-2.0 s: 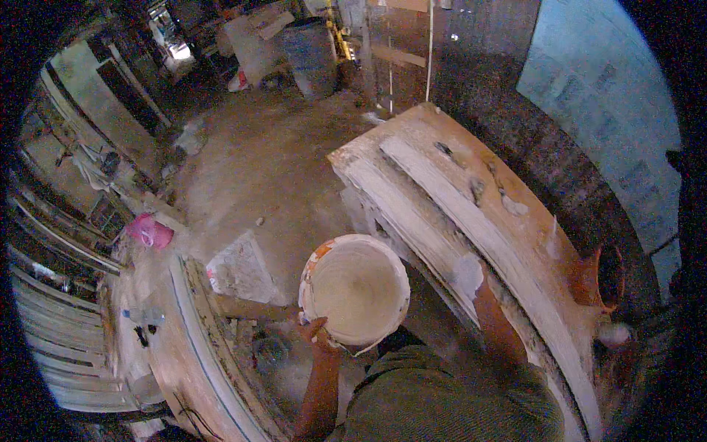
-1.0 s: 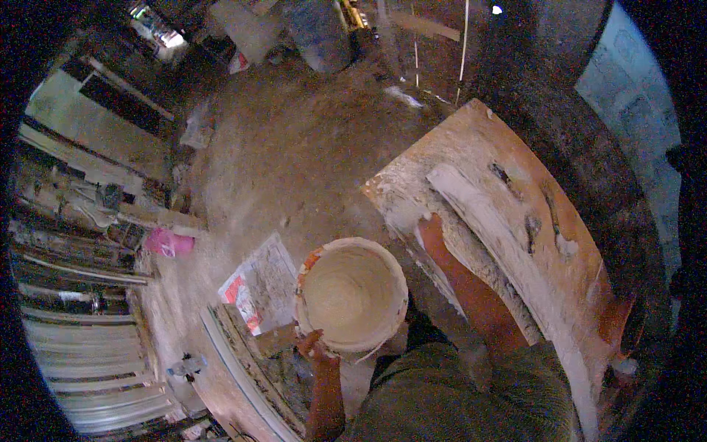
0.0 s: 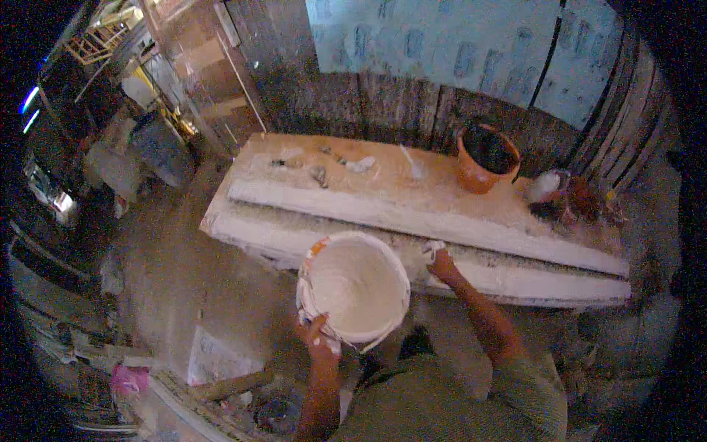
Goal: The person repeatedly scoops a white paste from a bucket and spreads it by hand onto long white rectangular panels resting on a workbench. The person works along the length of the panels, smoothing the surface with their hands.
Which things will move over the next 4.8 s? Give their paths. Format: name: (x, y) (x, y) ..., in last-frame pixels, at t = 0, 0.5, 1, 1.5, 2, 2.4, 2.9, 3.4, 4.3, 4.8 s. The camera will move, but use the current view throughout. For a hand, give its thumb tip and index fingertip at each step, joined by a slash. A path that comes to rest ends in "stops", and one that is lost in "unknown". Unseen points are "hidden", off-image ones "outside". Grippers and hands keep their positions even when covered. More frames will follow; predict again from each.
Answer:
orange bucket of white paste: (352, 287) (513, 396) (458, 324) (400, 281) (365, 281) (354, 299) (259, 353) (245, 340) (298, 304) (313, 300)
left hand: (322, 315)/(309, 301) outside (388, 415)/(387, 407) (343, 347)/(334, 315) (338, 360)/(323, 358) (305, 347)/(290, 328) (198, 395)/(202, 378) (179, 372)/(202, 351) (213, 324)/(226, 300) (228, 322)/(240, 300)
right hand: (426, 261)/(429, 245) (501, 316)/(499, 297) (518, 350)/(521, 337) (427, 273)/(425, 266) (329, 358)/(332, 345) (326, 288)/(308, 277) (515, 281)/(508, 281) (410, 259)/(421, 251) (371, 307)/(375, 274) (386, 369)/(391, 337)

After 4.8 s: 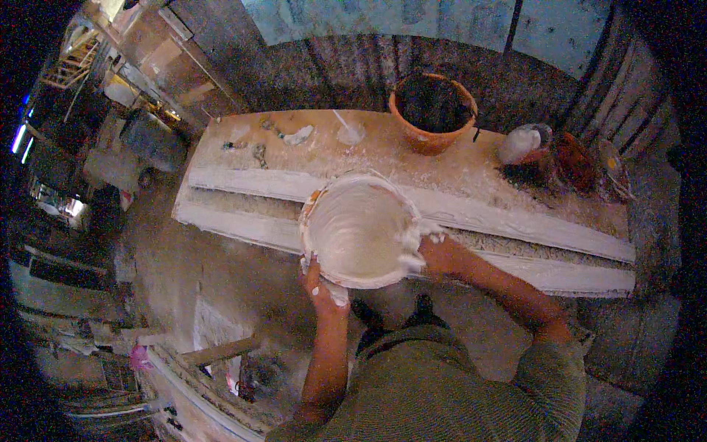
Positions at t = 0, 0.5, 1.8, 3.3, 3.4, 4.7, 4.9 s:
orange bucket of white paste: (360, 231) (369, 242) (339, 230) (366, 253) (367, 254) (204, 294) (194, 294)
left hand: (315, 259)/(313, 243) (322, 271)/(318, 261) (311, 290)/(294, 287) (386, 289)/(378, 296) (386, 290)/(378, 296) (196, 333)/(196, 323) (183, 327)/(185, 318)
right hand: (408, 265)/(407, 245) (349, 254)/(338, 260) (328, 268)/(322, 260) (373, 298)/(366, 293) (371, 295)/(362, 293) (296, 215)/(302, 213) (254, 217)/(259, 214)

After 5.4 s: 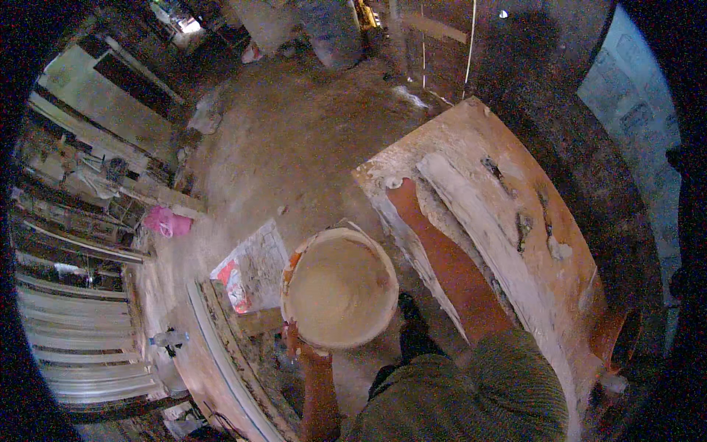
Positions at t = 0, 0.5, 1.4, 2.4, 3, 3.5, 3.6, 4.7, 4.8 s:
orange bucket of white paste: (339, 288) (393, 340) (503, 439) outside outside outside outside (402, 432) (397, 423)
left hand: (301, 341)/(296, 325) (327, 376)/(335, 352) outside/(468, 438) outside outside outside outside outside/(354, 438) outside/(347, 430)
right hand: (389, 192)/(398, 186) (507, 314)/(520, 305) (483, 440)/(481, 431) outside outside outside outside (569, 395)/(569, 392) (566, 374)/(568, 371)

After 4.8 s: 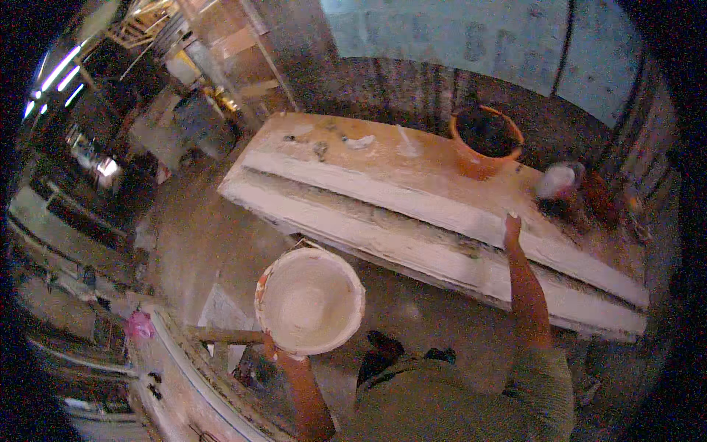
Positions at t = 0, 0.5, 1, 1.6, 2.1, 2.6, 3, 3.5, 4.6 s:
orange bucket of white paste: (310, 301) (248, 251) (209, 197) (196, 157) (201, 153) (205, 158) (208, 162) (189, 161) (195, 174)
left hand: (278, 341)/(272, 326) (237, 296)/(231, 286) (185, 240)/(195, 231) (184, 196)/(181, 197) (207, 190)/(189, 188) (191, 201)/(184, 204) (195, 210)/(192, 211) (186, 199)/(184, 197) (206, 206)/(202, 215)
right hand: (508, 213)/(511, 212) (379, 175)/(382, 174) (316, 164)/(321, 164) (296, 161)/(301, 151) (228, 211)/(227, 198) (207, 198)/(209, 201) (201, 187)/(201, 183) (226, 190)/(225, 181) (230, 239)/(231, 238)

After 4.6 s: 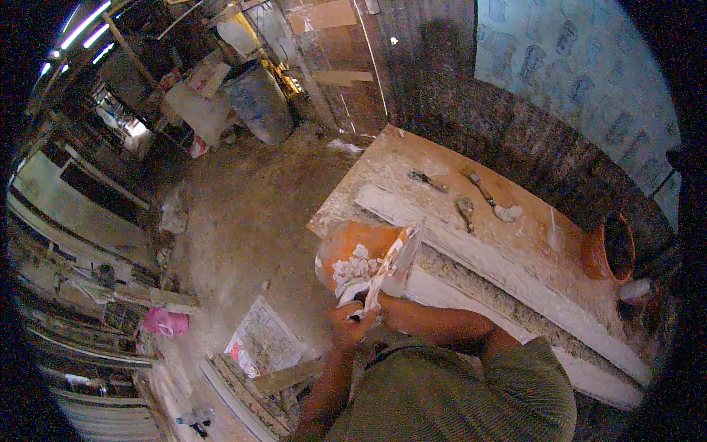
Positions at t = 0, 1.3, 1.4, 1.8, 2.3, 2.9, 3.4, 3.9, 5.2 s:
orange bucket of white paste: (368, 262) (295, 238) (300, 212) (335, 145) (386, 133) (389, 124) stops
thin plastic scraper sheet: (436, 170) (436, 170) (436, 170) (436, 170) (436, 170) (436, 170) (436, 170) (433, 172) (320, 257)
left hand: (375, 306)/(366, 316) (261, 287)/(249, 278) (275, 263)/(259, 252) (294, 164)/(298, 157) (353, 136)/(358, 136) (387, 191)/(390, 183) (433, 184)/(425, 168) (436, 180)/(427, 167) (322, 272)/(316, 274)
right hand: (365, 317)/(362, 311) (418, 221)/(429, 210) (413, 220)/(420, 207) (474, 266)/(479, 261) (471, 385)/(472, 385) (491, 401)/(487, 399) (571, 345)/(564, 349) (566, 310)/(562, 310) (364, 269)/(366, 254)

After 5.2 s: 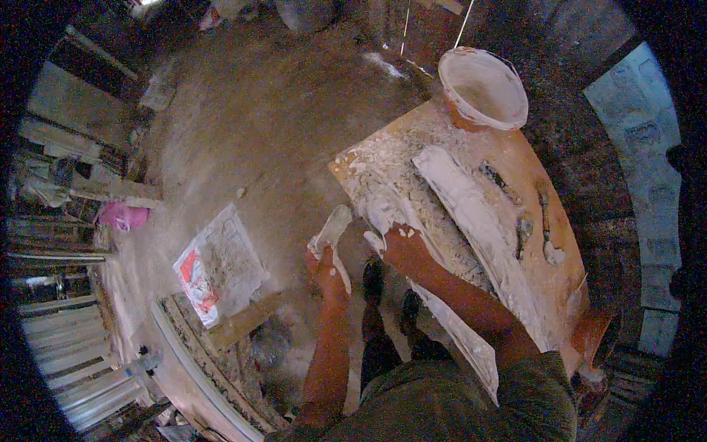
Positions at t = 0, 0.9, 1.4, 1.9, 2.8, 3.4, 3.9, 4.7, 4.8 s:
thin plastic scraper sheet: (331, 230) (385, 194) (409, 207) (471, 269) (537, 358) (551, 388) (560, 393) (579, 412) (579, 411)
left hand: (326, 246)/(314, 240) (363, 196)/(356, 189) (390, 217)/(389, 210) (445, 271)/(444, 262) (514, 350)/(515, 342) (534, 382)/(533, 375) (546, 390)/(542, 383) (572, 414)/(571, 407) (572, 414)/(571, 407)
right hand: (380, 257)/(389, 238) (398, 179)/(407, 172) (418, 196)/(421, 192) (471, 253)/(466, 244) (550, 344)/(550, 341) (555, 378)/(552, 373) (564, 386)/(562, 381) (576, 401)/(579, 396) (577, 400)/(580, 395)

